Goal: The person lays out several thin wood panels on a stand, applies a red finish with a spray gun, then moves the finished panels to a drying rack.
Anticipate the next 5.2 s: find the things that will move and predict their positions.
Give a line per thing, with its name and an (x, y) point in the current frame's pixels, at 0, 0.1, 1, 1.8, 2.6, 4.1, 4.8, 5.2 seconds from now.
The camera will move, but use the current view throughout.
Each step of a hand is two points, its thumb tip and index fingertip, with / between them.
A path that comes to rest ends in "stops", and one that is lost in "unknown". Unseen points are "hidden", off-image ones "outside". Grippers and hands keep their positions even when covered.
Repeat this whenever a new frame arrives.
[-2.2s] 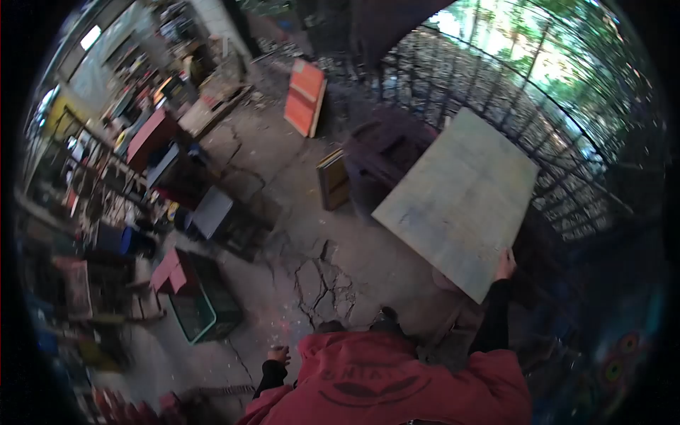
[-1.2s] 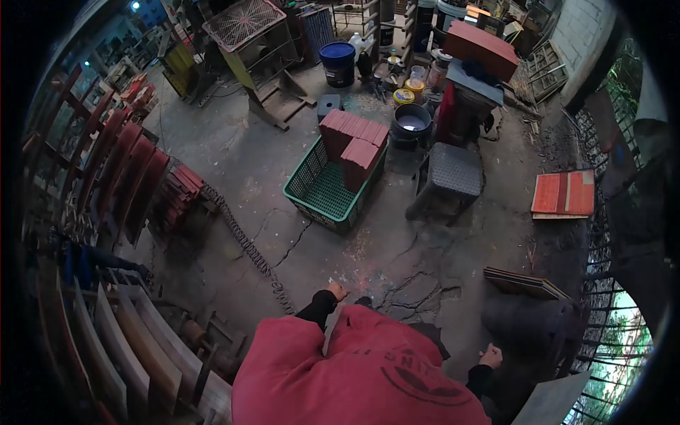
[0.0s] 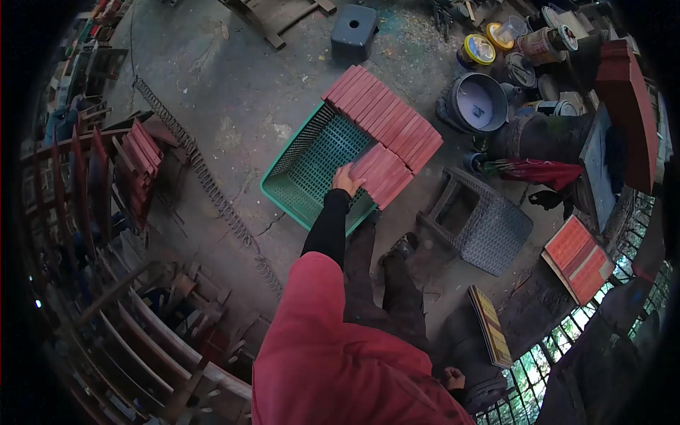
red wood panel: hidden hidden hidden (353, 266) outside outside stops
red wood panel: hidden hidden hidden (340, 223) hidden outside outside outside
red wood panel: hidden hidden hidden (331, 203) hidden outside outside outside
left hand: (362, 180)/(349, 163) (365, 181)/(353, 163) (369, 179)/(361, 151) (309, 275)/(298, 218) outside outside outside outside
right hand: (446, 369)/(447, 369) (451, 364)/(451, 365) (451, 359)/(450, 360) (407, 307)/(423, 286) outside outside outside outside

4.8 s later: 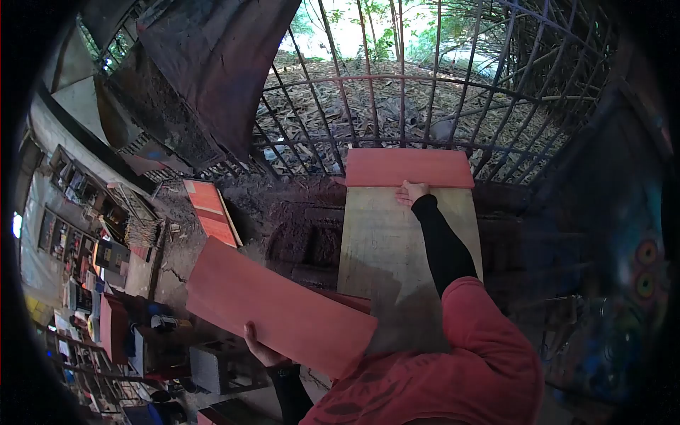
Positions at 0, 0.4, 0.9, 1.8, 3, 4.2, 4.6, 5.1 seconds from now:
red wood panel: (279, 307) (297, 285) (398, 216) (411, 216) stops
red wood panel: (351, 303) (381, 295) (342, 297) (353, 297) (396, 276) (402, 276) stops
left hand: (245, 329)/(251, 310) (250, 311)/(263, 286) (302, 315)/(317, 296) (311, 320)/(331, 299) (381, 364)/(386, 349) (320, 339)/(321, 336) stops
right hand: (404, 180)/(401, 184) (322, 263)/(327, 261) (407, 185)/(414, 193) (372, 269)/(378, 265) (413, 254)/(413, 251) (468, 352)/(474, 343) (470, 351)/(475, 344) (477, 342)/(477, 337)

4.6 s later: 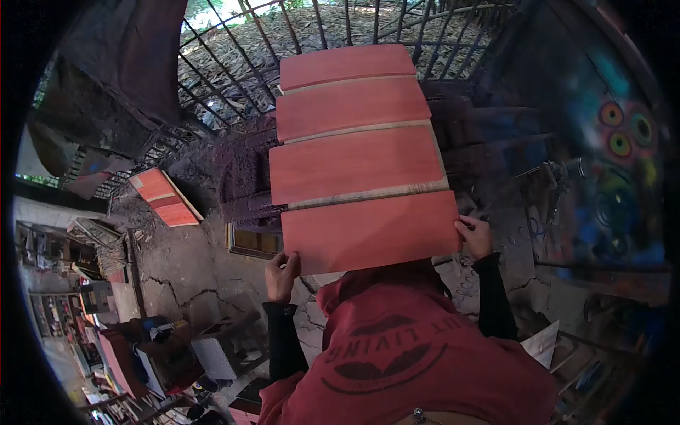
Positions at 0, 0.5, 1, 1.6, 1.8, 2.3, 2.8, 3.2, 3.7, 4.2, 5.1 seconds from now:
left hand: (293, 253)/(297, 257) (294, 252)/(299, 253) (257, 126)/(255, 127) (281, 79)/(282, 80) (279, 71)/(280, 69) (278, 67)/(279, 66) (267, 109)/(269, 115) (283, 118)/(283, 121) (279, 119)/(280, 123) (287, 171)/(289, 178) (280, 184)/(282, 187)
right hand: (458, 223)/(460, 217) (461, 212)/(460, 209) (434, 97)/(433, 97) (411, 61)/(408, 63) (407, 54)/(401, 53) (405, 50)/(399, 51) (420, 86)/(420, 87) (422, 97)/(426, 96) (425, 99)/(428, 97) (436, 145)/(442, 138) (449, 156)/(453, 151)

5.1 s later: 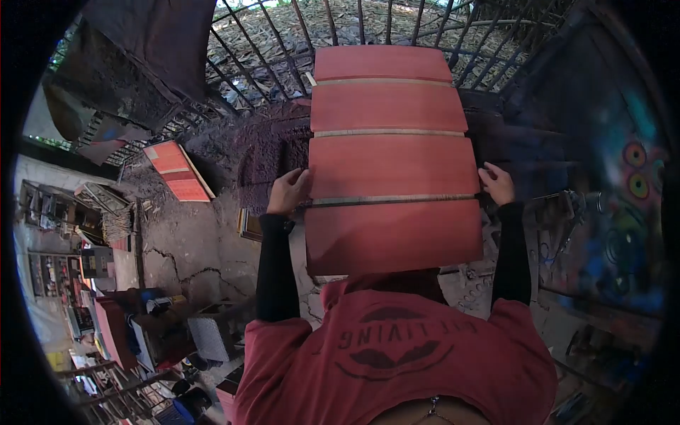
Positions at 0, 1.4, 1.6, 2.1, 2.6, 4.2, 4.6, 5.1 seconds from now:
metal spray gun: (579, 202) (579, 202) (579, 202) hidden hidden (579, 206) (578, 203) (604, 195)
left hand: (307, 177)/(308, 180) (311, 220)/(312, 220) (312, 220)/(314, 219) (303, 198)/(303, 198) (312, 125)/(311, 126) (369, 314)/(368, 309) (417, 304)/(412, 299) (528, 290)/(529, 272)
right hand: (479, 173)/(483, 167) (477, 210)/(476, 208) (479, 211)/(478, 208) (485, 188)/(482, 187) (464, 122)/(464, 124) (572, 214)/(579, 217) (575, 208)/(578, 212) (598, 210)/(593, 204)

